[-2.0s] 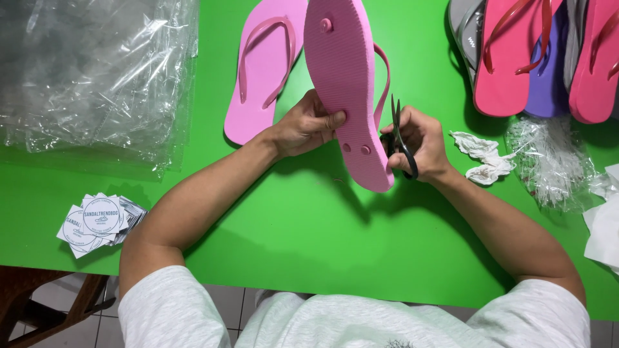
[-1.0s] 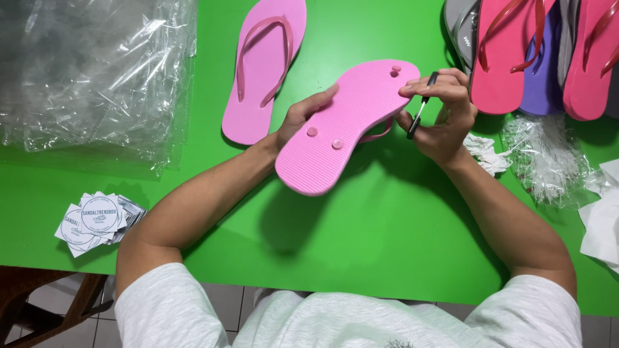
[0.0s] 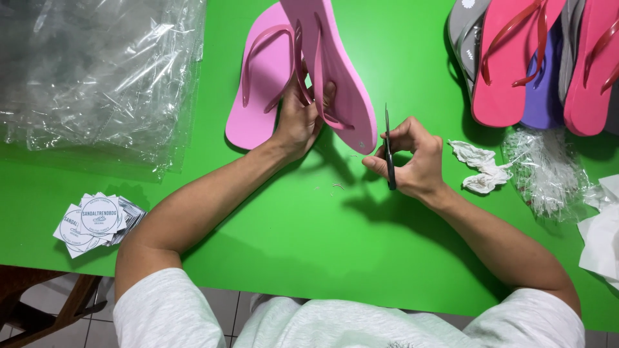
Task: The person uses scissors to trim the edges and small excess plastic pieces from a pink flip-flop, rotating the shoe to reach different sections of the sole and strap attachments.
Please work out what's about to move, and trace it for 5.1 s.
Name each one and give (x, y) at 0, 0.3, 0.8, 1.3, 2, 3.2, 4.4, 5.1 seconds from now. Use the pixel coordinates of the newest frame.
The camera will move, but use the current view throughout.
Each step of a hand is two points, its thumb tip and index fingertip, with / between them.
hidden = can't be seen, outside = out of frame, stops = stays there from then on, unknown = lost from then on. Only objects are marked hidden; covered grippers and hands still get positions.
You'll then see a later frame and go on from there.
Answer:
pink flip-flop: (334, 63) (334, 65) (333, 69) (340, 68) (331, 73) (328, 76) (329, 72) (332, 78)
left hand: (333, 84)/(321, 54) (335, 91)/(320, 59) (337, 92)/(324, 63) (327, 111)/(334, 68) (357, 124)/(331, 58) (362, 134)/(334, 63) (367, 145)/(344, 73) (367, 152)/(344, 73)
right hand: (364, 158)/(391, 141) (359, 164)/(388, 148) (361, 169)/(389, 151) (373, 146)/(392, 138) (358, 166)/(391, 151) stops

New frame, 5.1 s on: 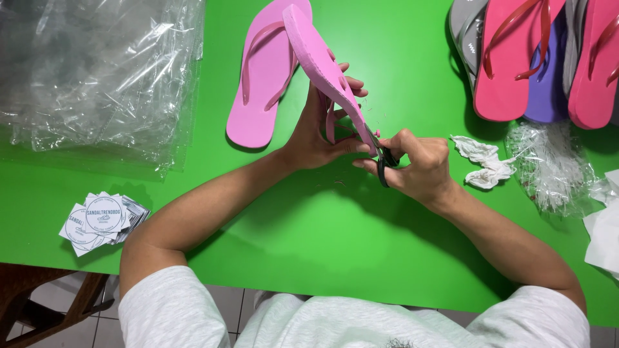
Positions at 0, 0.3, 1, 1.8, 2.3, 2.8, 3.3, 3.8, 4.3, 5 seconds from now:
left hand: (367, 150)/(343, 71) (369, 154)/(346, 73) (374, 156)/(350, 74) (373, 153)/(348, 74) (374, 156)/(351, 75) (373, 155)/(348, 76) (374, 156)/(351, 77) stops
right hand: (358, 167)/(392, 151) (359, 164)/(392, 150) (362, 159)/(387, 145) (364, 154)/(389, 144) (361, 161)/(389, 143) (364, 157)/(389, 146) (362, 157)/(389, 142) stops

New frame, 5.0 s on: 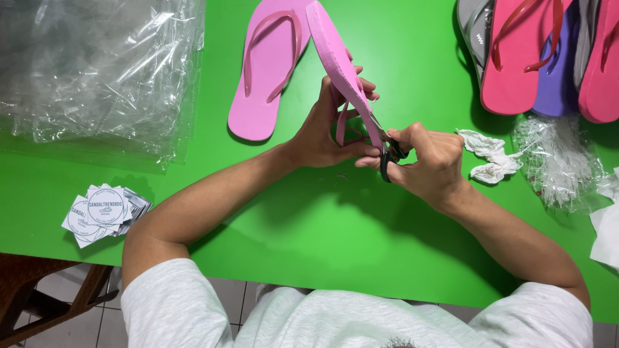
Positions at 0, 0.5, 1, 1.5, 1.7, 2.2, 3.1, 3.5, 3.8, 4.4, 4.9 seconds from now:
pink flip-flop: (342, 73) (342, 70) (390, 111) (386, 111) (390, 115) (379, 113) (374, 127) (375, 131) stops
black-handled scissors: (386, 142) (385, 142) (415, 134) (438, 117) (434, 131) (425, 105) (438, 106) (439, 110) stops
left hand: (379, 152)/(358, 70) (379, 154)/(358, 68) (362, 184)/(394, 114) (356, 164)/(392, 101) (359, 164)/(395, 101) (343, 136)/(387, 122) (346, 133)/(386, 140) (345, 135)/(385, 148) stops
right hand: (365, 155)/(396, 139) (365, 159)/(394, 137) (385, 143)/(414, 117) (411, 119)/(441, 105) (396, 126)/(432, 113) (421, 96)/(436, 94) (422, 103)/(454, 101) (441, 91)/(446, 100) (431, 107)/(443, 99) (430, 109)/(441, 101) (433, 117)/(438, 98)

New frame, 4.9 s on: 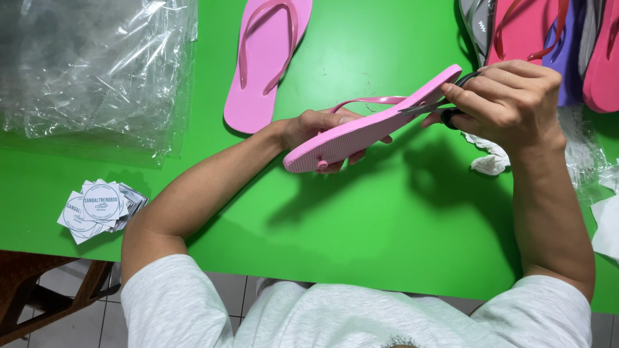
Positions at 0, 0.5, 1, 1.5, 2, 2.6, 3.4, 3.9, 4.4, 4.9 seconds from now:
pink flip-flop: (374, 125) (373, 125) (373, 126) (372, 113) (361, 75) (368, 72) (380, 50) (391, 96) (378, 96) (361, 53)
black-handled scissors: (441, 104) (440, 104) (441, 105) (450, 93) (416, 118) (406, 117) (407, 111) (420, 104) (437, 93) (422, 95)
left hand: (347, 126)/(387, 141) (343, 124)/(385, 142) (343, 123)/(386, 144) (337, 107)/(380, 131) (327, 85)/(371, 89) (326, 83)/(373, 110) (380, 120)/(343, 40) (366, 94)/(378, 98) (360, 91)/(373, 90) (328, 58)/(335, 35)
right hand: (437, 109)/(443, 88) (442, 99)/(445, 91) (444, 104)/(444, 91) (419, 117)/(463, 75) (397, 112)/(415, 105) (392, 110)/(411, 99) (378, 125)/(392, 101) (402, 128)/(412, 98) (407, 91)/(419, 83) (396, 104)/(397, 90)

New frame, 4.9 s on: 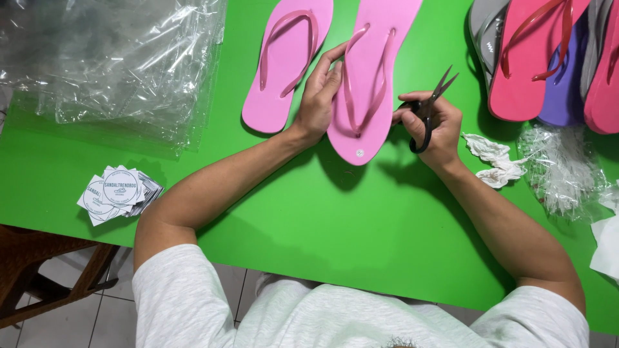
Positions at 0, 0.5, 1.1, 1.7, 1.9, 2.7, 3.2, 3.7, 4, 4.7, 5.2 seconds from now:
pink flip-flop: (372, 63) (383, 42) (392, 44) (400, 46) (400, 43) (433, 49) (401, 75) (377, 44) (377, 40) (374, 41) (356, 51)
black-handled scissors: (428, 105) (439, 97) (438, 97) (431, 97) (435, 96) (479, 84) (491, 77) (447, 102) (438, 109) (428, 109) (416, 124)
left hand: (341, 65)/(349, 45) (370, 96)/(370, 67) (381, 111)/(380, 85) (377, 103)/(381, 78) (369, 101)/(374, 75) (332, 81)/(356, 54) (335, 64)/(345, 49) (348, 72)/(331, 33) (379, 108)/(373, 59) (346, 74)/(364, 64) (377, 104)/(371, 84)
right hand: (403, 112)/(404, 100) (412, 103)/(414, 89) (408, 101)/(415, 84) (401, 102)/(409, 89) (411, 98)/(412, 85) (515, 80)/(461, 72) (499, 90)/(439, 77) (418, 120)/(411, 102) (400, 123)/(404, 95) (391, 122)/(399, 96) (383, 136)/(399, 108)

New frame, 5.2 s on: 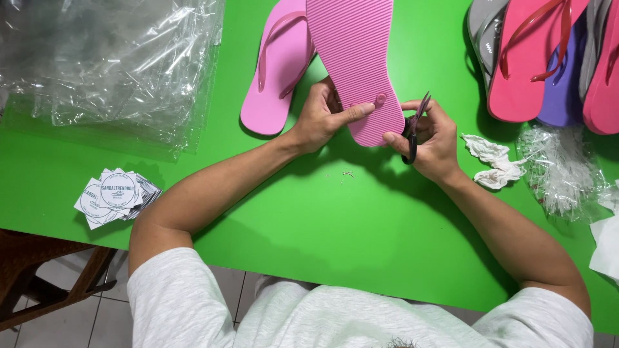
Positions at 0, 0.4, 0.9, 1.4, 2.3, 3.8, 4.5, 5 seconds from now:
pink flip-flop: (355, 50) (343, 50) (339, 48) (330, 43) (360, 58) (362, 60) stops
black-handled scissors: (415, 124) (421, 121) (432, 115) (414, 114) (405, 121) stops
left hand: (376, 104)/(370, 83) (376, 96)/(365, 79) (372, 105)/(362, 77) (359, 88)/(355, 72) (371, 114)/(367, 95) (375, 118)/(369, 98) (375, 122)/(369, 103) (374, 120)/(372, 105)
right hand: (382, 136)/(398, 108) (386, 130)/(402, 111) (402, 123)/(405, 109) (390, 128)/(418, 106) (384, 137)/(411, 114) (386, 136)/(414, 117) (385, 136)/(415, 118) (385, 130)/(415, 110)

